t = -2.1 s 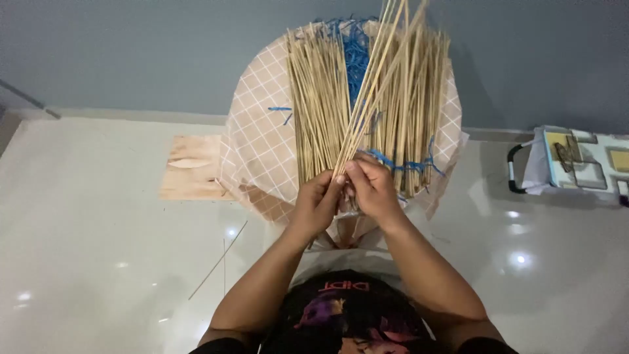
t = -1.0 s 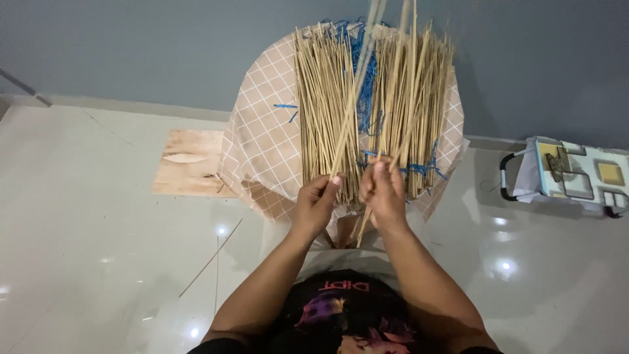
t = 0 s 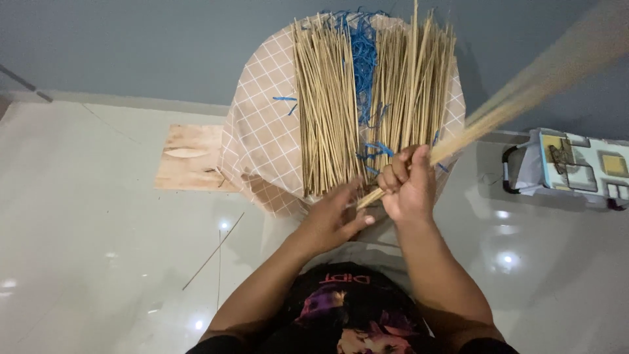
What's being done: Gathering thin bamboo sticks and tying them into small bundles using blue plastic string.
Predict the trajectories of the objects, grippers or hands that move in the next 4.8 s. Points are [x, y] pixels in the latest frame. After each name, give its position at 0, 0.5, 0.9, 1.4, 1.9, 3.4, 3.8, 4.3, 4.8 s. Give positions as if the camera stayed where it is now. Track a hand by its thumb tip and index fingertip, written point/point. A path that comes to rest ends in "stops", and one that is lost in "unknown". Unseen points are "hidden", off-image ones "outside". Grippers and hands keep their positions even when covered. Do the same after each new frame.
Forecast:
small bundle of bamboo sticks: [486, 120] [492, 127] [485, 126] [479, 123] [428, 110] [440, 110] [440, 115] [444, 110] [437, 113]
left hand: [369, 220]/[360, 177] [328, 154]/[322, 155] [307, 144]/[301, 145] [276, 139]/[274, 144] [350, 178]/[353, 171] [348, 185]/[357, 191] [345, 180]/[353, 185] [335, 174]/[346, 178] [338, 181]/[349, 182]
right hand: [430, 150]/[407, 160] [435, 152]/[418, 172] [421, 162]/[409, 181] [415, 161]/[404, 179] [362, 154]/[359, 152] [357, 166]/[357, 168] [380, 156]/[372, 155] [380, 154]/[371, 161] [367, 163]/[364, 167]

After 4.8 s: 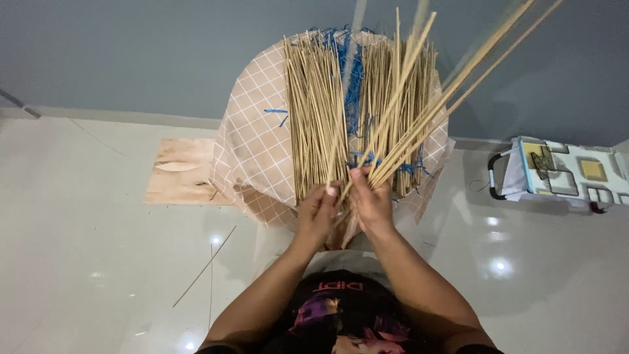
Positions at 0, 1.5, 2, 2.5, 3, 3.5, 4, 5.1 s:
small bundle of bamboo sticks: [423, 123] [230, 76] [222, 87] [181, 120] [191, 127] [178, 144] [177, 180] [221, 242]
left hand: [330, 189]/[341, 191] [253, 85]/[257, 112] [258, 123]/[260, 146] [294, 155]/[323, 173] [280, 174]/[293, 201] [288, 185]/[296, 211] [289, 194]/[301, 218] [292, 210]/[290, 213]
right hand: [358, 171]/[355, 175] [379, 213]/[372, 201] [369, 216]/[363, 210] [317, 217]/[316, 191] [310, 229]/[318, 226] [320, 218]/[321, 228] [314, 237]/[312, 220] [315, 204]/[311, 188]

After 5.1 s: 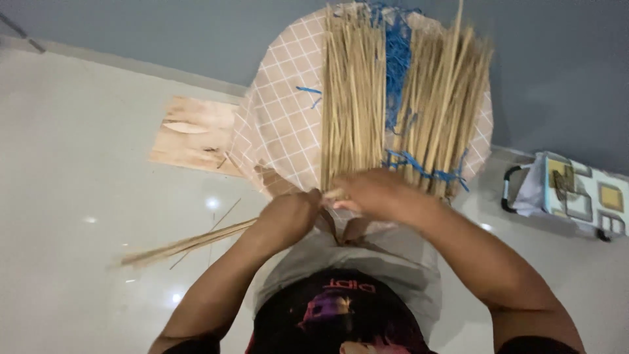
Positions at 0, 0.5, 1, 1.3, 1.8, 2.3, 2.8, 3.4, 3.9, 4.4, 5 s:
small bundle of bamboo sticks: [236, 229] [227, 210] [253, 192] [303, 200] [329, 221] [326, 223] [315, 226] [293, 219] [257, 212] [345, 129] [367, 140]
piece of blue plastic string: [309, 90] [312, 100] [389, 58] [368, 156] [382, 203] [387, 208] [415, 249] [396, 242] [376, 217] [393, 225] [393, 203]
left hand: [314, 207]/[310, 209] [276, 159]/[272, 174] [297, 160]/[290, 169] [355, 194]/[348, 193] [391, 218]/[405, 190] [390, 210]/[407, 189] [392, 252]/[409, 237] [372, 244]/[380, 236] [364, 215]/[363, 209] [391, 229]/[402, 222] [387, 217]/[393, 200]
right hand: [340, 204]/[336, 187] [323, 100]/[325, 102] [400, 16]/[397, 13] [380, 175]/[378, 152] [388, 206]/[392, 190] [390, 215]/[387, 201] [422, 213]/[416, 216] [403, 231]/[402, 230] [377, 229]/[379, 225] [389, 229]/[386, 235] [396, 214]/[383, 214]

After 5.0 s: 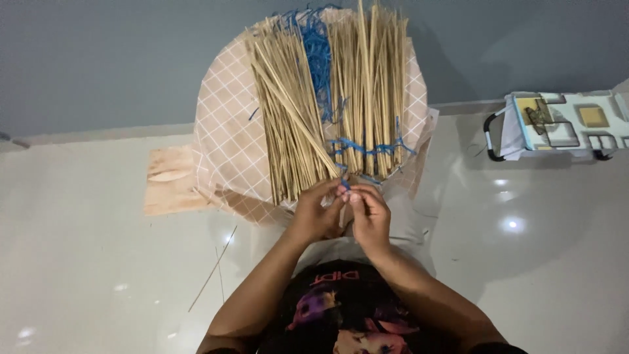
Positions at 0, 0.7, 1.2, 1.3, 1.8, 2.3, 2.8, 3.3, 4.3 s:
small bundle of bamboo sticks: [305, 133] [298, 142] [299, 148] [301, 148] [301, 145] [300, 146] [299, 142] [303, 143] [397, 71]
piece of blue plastic string: [345, 185] [331, 185] [333, 190] [334, 191] [334, 197] [331, 197] [330, 193] [339, 191] [399, 134]
left hand: [347, 200]/[347, 182] [329, 190]/[324, 180] [330, 196]/[332, 191] [330, 198]/[333, 190] [331, 205]/[333, 192] [329, 204]/[330, 198] [309, 197]/[310, 194] [320, 192]/[328, 194] [309, 194]/[315, 181]
right hand: [354, 194]/[343, 197] [339, 187]/[341, 180] [329, 196]/[330, 187] [335, 189]/[332, 185] [342, 203]/[333, 194] [337, 198]/[332, 195] [347, 190]/[347, 188] [354, 186]/[351, 187] [396, 138]/[406, 113]

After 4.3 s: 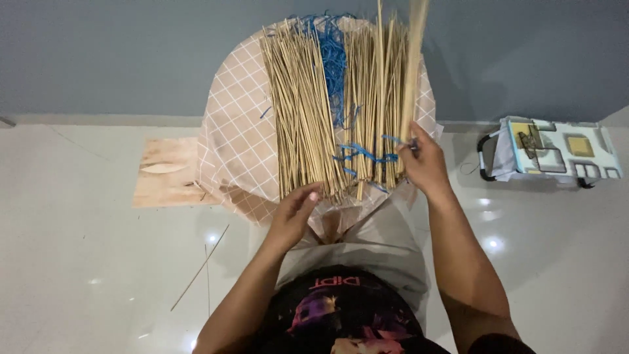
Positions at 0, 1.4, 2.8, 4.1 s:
small bundle of bamboo sticks: [411, 84] [407, 102] hidden hidden
piece of blue plastic string: [405, 145] [406, 158] hidden hidden
handful of thin bamboo sticks: hidden [282, 124] [351, 127] [348, 138]
left hand: [316, 196]/[322, 184] [288, 147]/[283, 150] [333, 189]/[333, 204] [328, 193]/[336, 201]
right hand: [403, 148]/[413, 125] [414, 200]/[418, 185] [338, 171]/[329, 191] [344, 181]/[336, 183]

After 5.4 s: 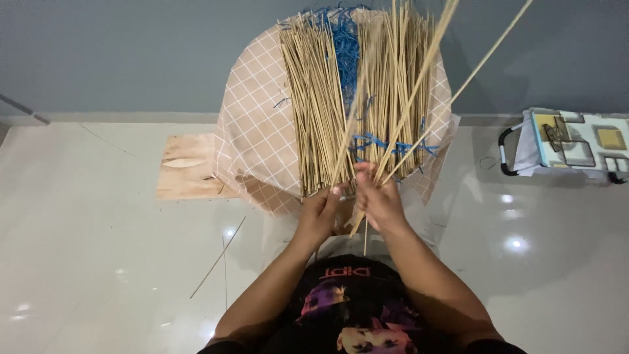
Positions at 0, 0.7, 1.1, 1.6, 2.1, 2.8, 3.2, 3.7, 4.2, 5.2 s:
handful of thin bamboo sticks: [398, 128] [397, 115] [392, 129] [116, 101] [204, 99] [272, 122] [318, 93] [307, 82] [292, 82] [293, 93]
left hand: [335, 190]/[347, 188] [337, 193]/[340, 176] [330, 182]/[320, 149] [150, 80]/[153, 121] [254, 110]/[251, 134] [298, 157]/[289, 166] [312, 131]/[302, 131] [292, 124]/[292, 130] [288, 121]/[291, 124] [289, 131]/[283, 132]
right hand: [363, 171]/[358, 168] [349, 169]/[348, 179] [359, 158]/[353, 169] [334, 201]/[335, 175] [370, 208]/[367, 197] [328, 171]/[330, 164] [369, 194]/[368, 188] [375, 195]/[370, 189] [376, 199]/[371, 193] [370, 206]/[367, 200]

